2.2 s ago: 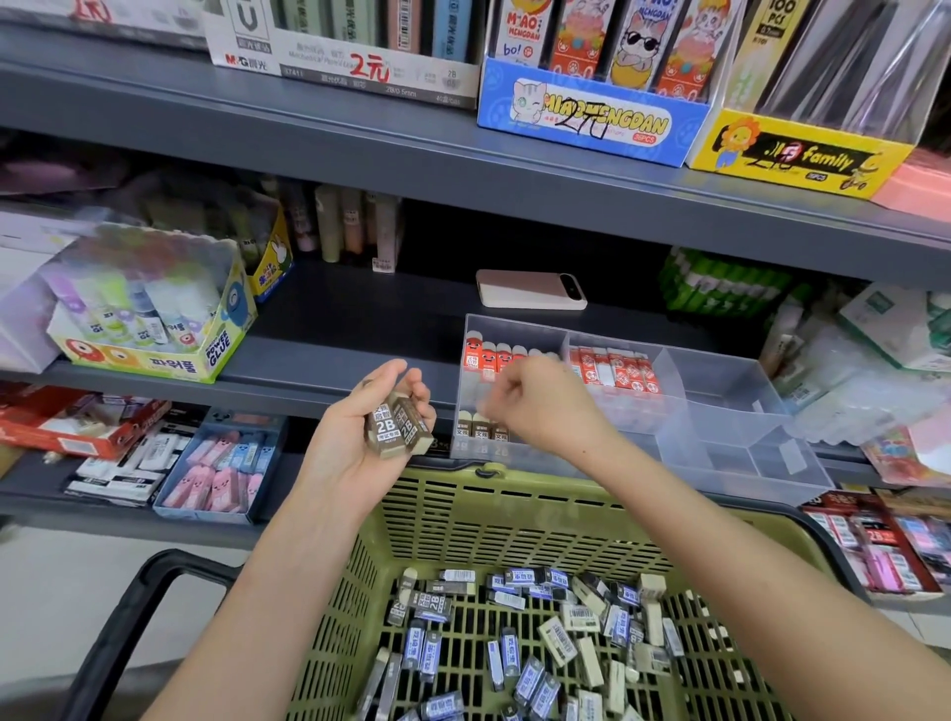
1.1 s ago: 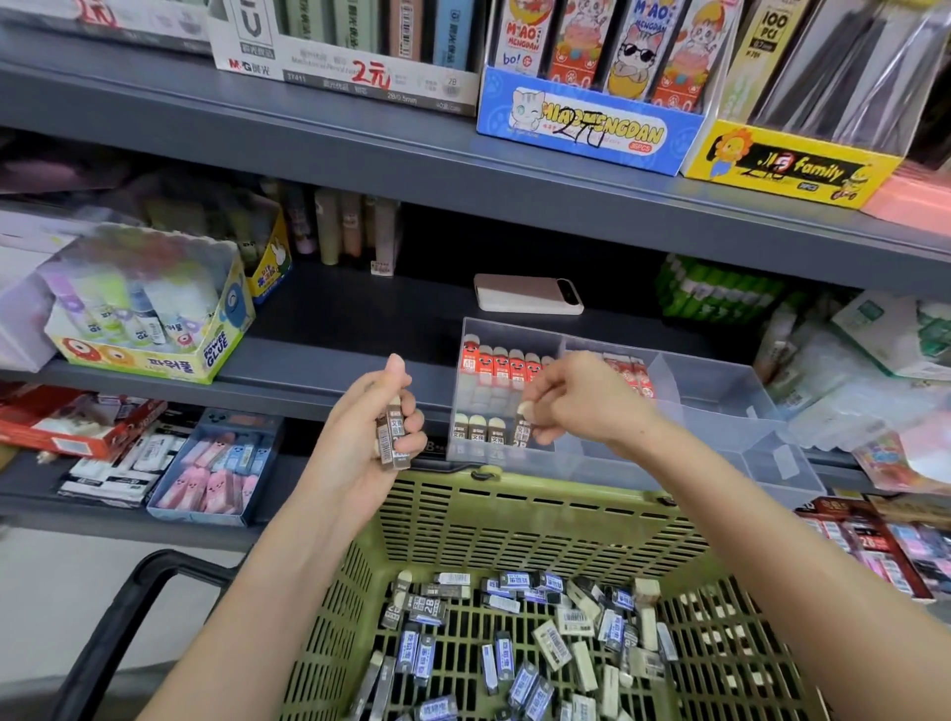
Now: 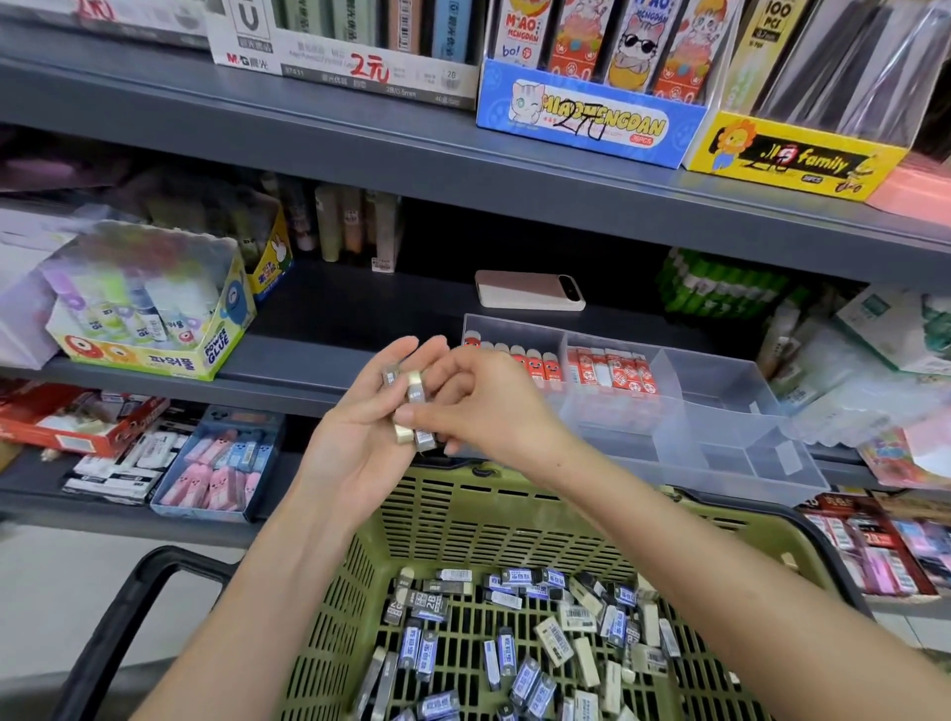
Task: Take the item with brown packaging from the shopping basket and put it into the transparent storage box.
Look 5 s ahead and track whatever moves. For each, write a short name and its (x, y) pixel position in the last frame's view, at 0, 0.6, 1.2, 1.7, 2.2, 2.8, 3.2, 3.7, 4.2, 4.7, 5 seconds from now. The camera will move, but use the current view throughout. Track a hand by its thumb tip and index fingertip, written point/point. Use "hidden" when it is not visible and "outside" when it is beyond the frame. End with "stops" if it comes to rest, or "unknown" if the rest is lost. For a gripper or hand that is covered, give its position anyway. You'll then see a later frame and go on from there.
brown 2B eraser: (421, 412) (545, 428) (550, 435) stops
brown 2B eraser: (400, 413) (406, 413) (426, 401) (462, 421) (534, 413) (536, 431) stops
bunch of brown 2B erasers: hidden hidden hidden hidden hidden hidden hidden hidden (434, 614) (457, 614) (479, 607)
left hand: (411, 375)/(426, 340) (403, 383)/(428, 353) (427, 384)/(427, 362) (458, 395)/(446, 385) (485, 425)/(468, 392) (488, 440)/(475, 396) (485, 435)/(472, 395) (472, 556)/(481, 541) (433, 644)/(446, 581) (469, 628)/(465, 583) (487, 623)/(478, 583)
right hand: (394, 417)/(423, 395) (529, 422)/(531, 404) (534, 405)/(548, 402) (442, 430)/(457, 396) (535, 404)/(542, 387) (525, 419)/(524, 401) (532, 401)/(524, 389) (594, 602)/(598, 590) (585, 637)/(597, 619) (531, 642)/(536, 620) (529, 670)/(529, 634)

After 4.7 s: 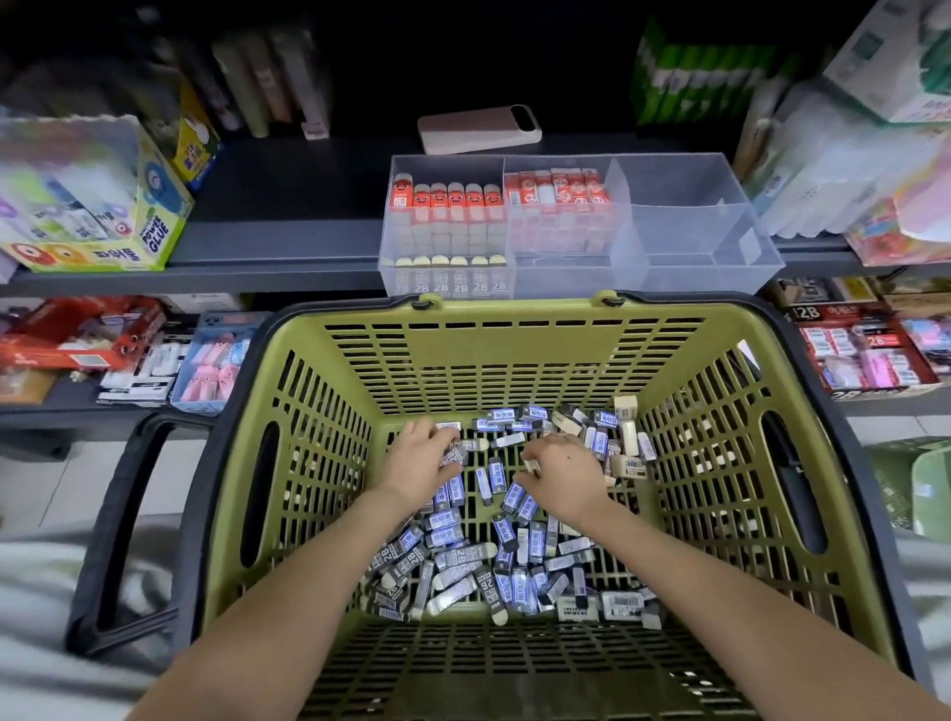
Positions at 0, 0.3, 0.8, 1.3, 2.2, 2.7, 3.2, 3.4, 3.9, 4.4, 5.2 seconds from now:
bunch of brown 2B erasers: (452, 453) (472, 447) (451, 424) (376, 478) (342, 456) (339, 454) (344, 455) (344, 454) (346, 472) (392, 372) (304, 231)
left hand: (462, 463)/(457, 429) (480, 458)/(470, 429) (464, 425)/(450, 422) (429, 431)/(418, 444) (384, 417)/(371, 410) (379, 414)/(367, 408) (384, 416)/(370, 408) (384, 420)/(371, 409) (394, 423)/(383, 424) (429, 373)/(394, 354) (321, 208)/(294, 204)
right hand: (516, 465)/(523, 449) (518, 487)/(519, 462) (493, 501)/(499, 480) (438, 512)/(448, 513) (495, 607)/(441, 557) (459, 605)/(442, 550) (461, 596)/(441, 531) (469, 607)/(447, 550) (418, 475)/(435, 434) (397, 413)/(415, 359) (425, 231)/(435, 215)

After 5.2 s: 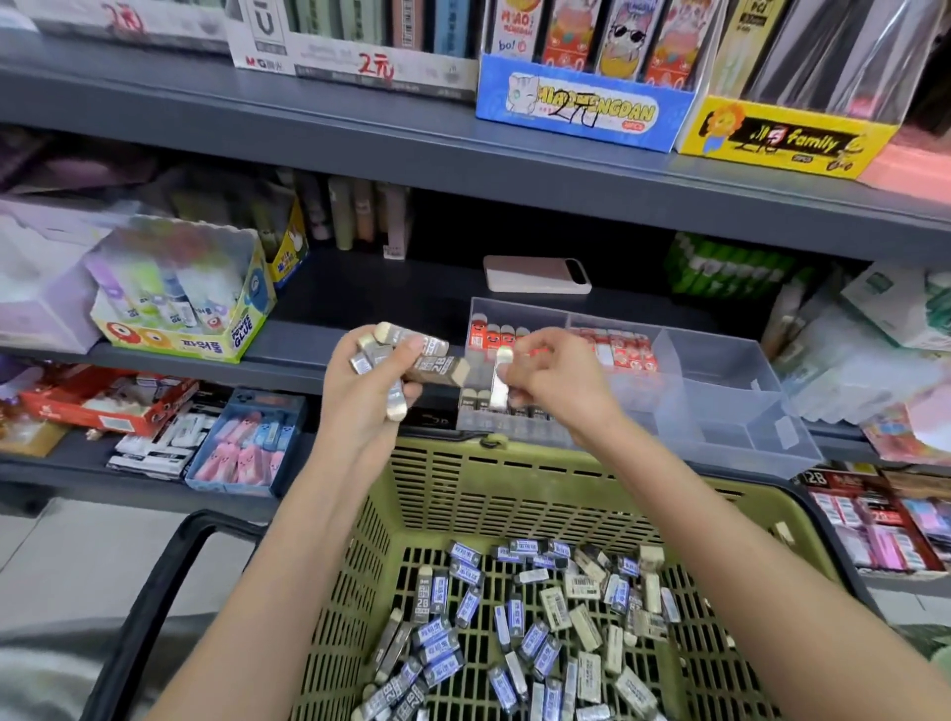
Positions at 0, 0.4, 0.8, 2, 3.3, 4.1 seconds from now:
bunch of brown 2B erasers: (398, 361) (395, 358) (390, 363) (391, 365) (407, 375) (422, 397)
brown 2B eraser: (501, 379) (469, 393) stops
brown 2B eraser: (441, 369) (434, 362) (448, 374) (484, 394) stops
brown 2B eraser: (412, 340) (404, 336) (412, 342) (416, 345) (504, 398) (501, 397)
brown 2B eraser: hidden hidden hidden hidden (421, 368) (498, 353)
left hand: (418, 343)/(395, 337) (410, 337)/(389, 334) (420, 341)/(390, 333) (421, 342)/(394, 334) (417, 348)/(421, 338) (424, 348)/(441, 368)
right hand: (500, 371)/(513, 361) (467, 393)/(480, 391) (460, 321)/(463, 365) (501, 406)/(512, 403) (507, 390)/(507, 396) (494, 384)/(494, 368)

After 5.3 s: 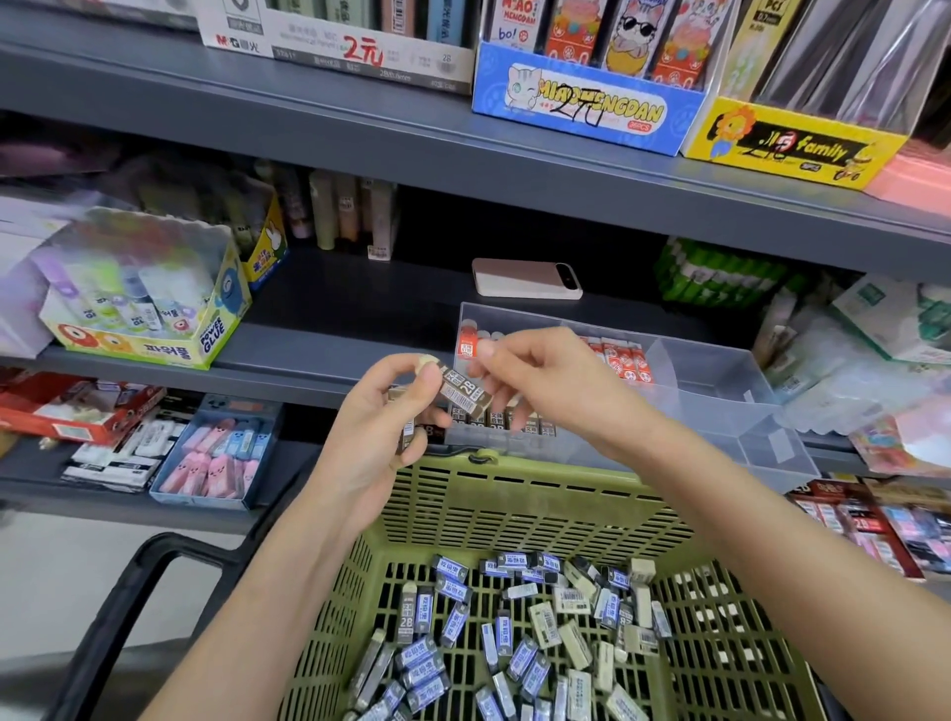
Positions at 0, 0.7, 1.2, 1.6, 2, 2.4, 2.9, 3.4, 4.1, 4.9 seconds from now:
bunch of brown 2B erasers: (418, 404) (410, 400) (432, 398) (466, 401) (574, 355) (562, 377) (547, 415) (550, 419) stops
brown 2B eraser: (455, 387) (546, 405) (548, 416) (550, 424) (550, 424) hidden hidden hidden hidden hidden
left hand: (440, 369)/(448, 367) (400, 382)/(413, 342) (429, 382)/(427, 365) (469, 390)/(460, 361) (534, 381)/(524, 358) (562, 471)/(558, 427) (543, 448)/(546, 428) (529, 434)/(527, 420) (336, 616)/(334, 573) (328, 607)/(326, 579)
right hand: (470, 354)/(470, 390) (539, 401)/(539, 390) (527, 395)/(530, 408) (511, 366)/(498, 367) (569, 349)/(570, 344) (553, 361)/(566, 345) (533, 398)/(543, 387) (544, 394)/(546, 377) (480, 667)/(503, 632) (416, 665)/(432, 645)

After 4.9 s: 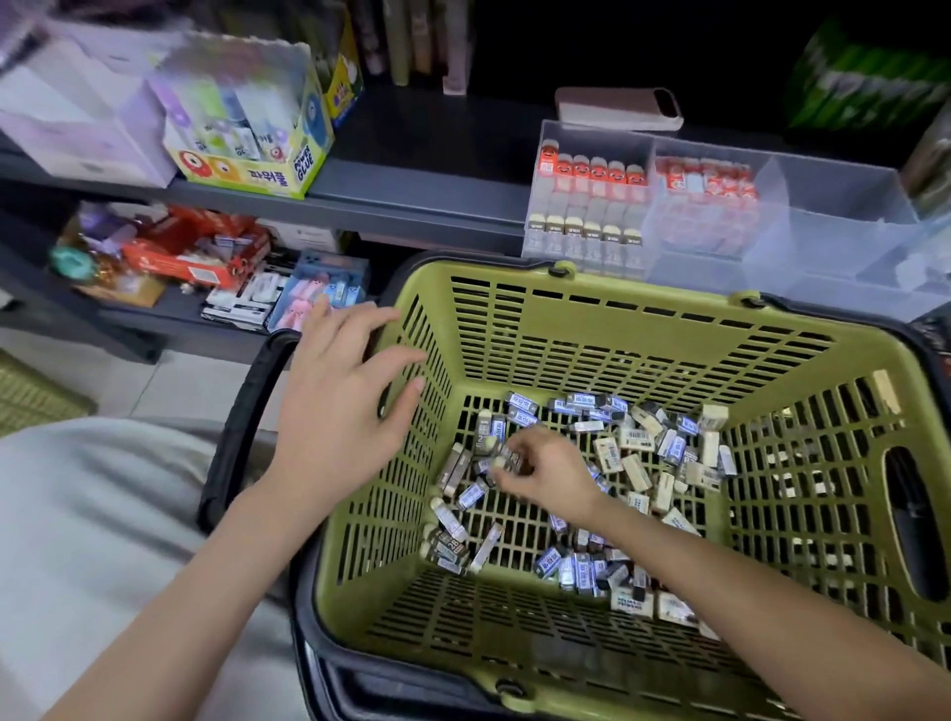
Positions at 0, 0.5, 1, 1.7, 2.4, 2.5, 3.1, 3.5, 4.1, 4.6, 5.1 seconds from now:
bunch of brown 2B erasers: (508, 461) (460, 398) (428, 360) (445, 376) (459, 400) (461, 401) (413, 332) (412, 330) (418, 332) (426, 360) (539, 286)
brown 2B eraser: hidden hidden hidden hidden hidden hidden hidden hidden hidden (509, 406) (600, 254)
left hand: (419, 375)/(417, 362) (467, 345)/(506, 378) (448, 322)/(458, 341) (476, 348)/(462, 348) (518, 378)/(498, 382) (521, 387)/(499, 385) (423, 296)/(449, 300) (419, 297)/(441, 292) (426, 295)/(448, 291) (438, 307)/(445, 319) (599, 263)/(573, 243)
right hand: (491, 463)/(505, 454) (501, 371)/(488, 371) (457, 468)/(463, 451) (505, 359)/(491, 358) (489, 419)/(480, 392) (500, 422)/(485, 388) (432, 560)/(450, 502) (436, 552)/(450, 493) (434, 562)/(444, 545) (492, 449)/(485, 444) (573, 274)/(574, 264)

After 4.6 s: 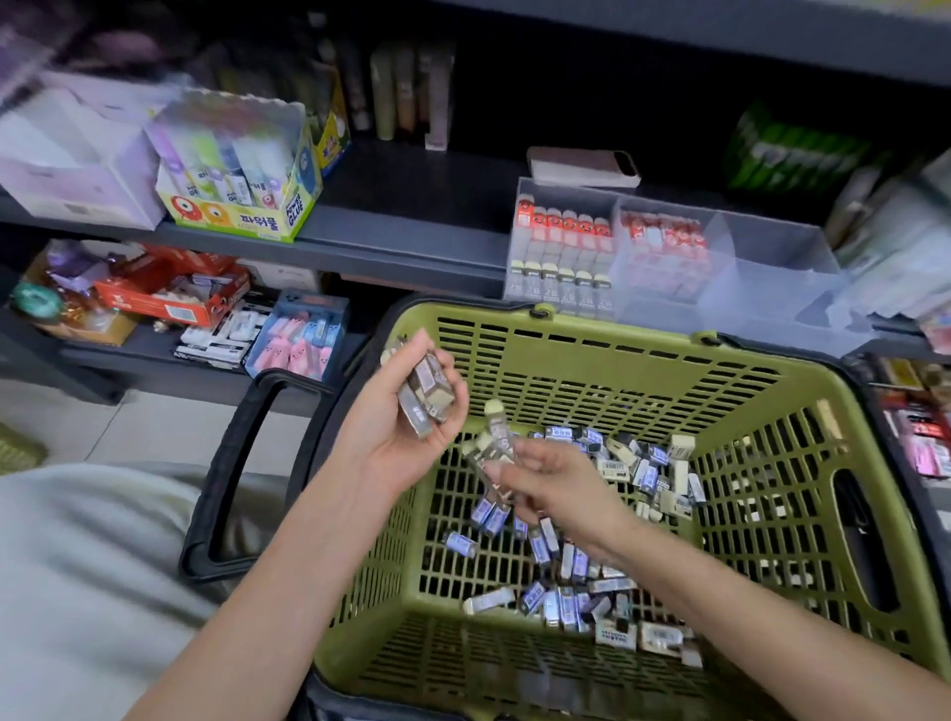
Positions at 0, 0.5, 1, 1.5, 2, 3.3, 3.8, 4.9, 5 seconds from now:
bunch of brown 2B erasers: (422, 387) (528, 317) (533, 262) (446, 214) (451, 224) (451, 231) (459, 230) (441, 223) (444, 223)
brown 2B eraser: (498, 431) (591, 280) (602, 214) (542, 226) (526, 257) (524, 250) (524, 250) (524, 250) hidden
brown 2B eraser: hidden hidden hidden (477, 200) (486, 210) (539, 265) hidden hidden hidden
brown 2B eraser: hidden hidden hidden hidden hidden (479, 216) (498, 230) hidden hidden
brown 2B eraser: hidden hidden hidden (456, 230) (462, 240) (466, 244) (479, 246) (469, 224) (477, 228)
left hand: (434, 336)/(440, 347) (584, 297)/(557, 278) (574, 263)/(555, 236) (463, 184)/(460, 181) (471, 193)/(469, 195) (482, 228)/(471, 202) (499, 222)/(487, 206) (468, 195)/(467, 185) (475, 196)/(478, 179)
right hand: (484, 473)/(477, 468) (559, 306)/(560, 298) (594, 228)/(591, 258) (543, 246)/(547, 210) (528, 232)/(528, 246) (546, 265)/(557, 273) (495, 237)/(479, 206) (506, 192)/(508, 216) (473, 215)/(480, 200)

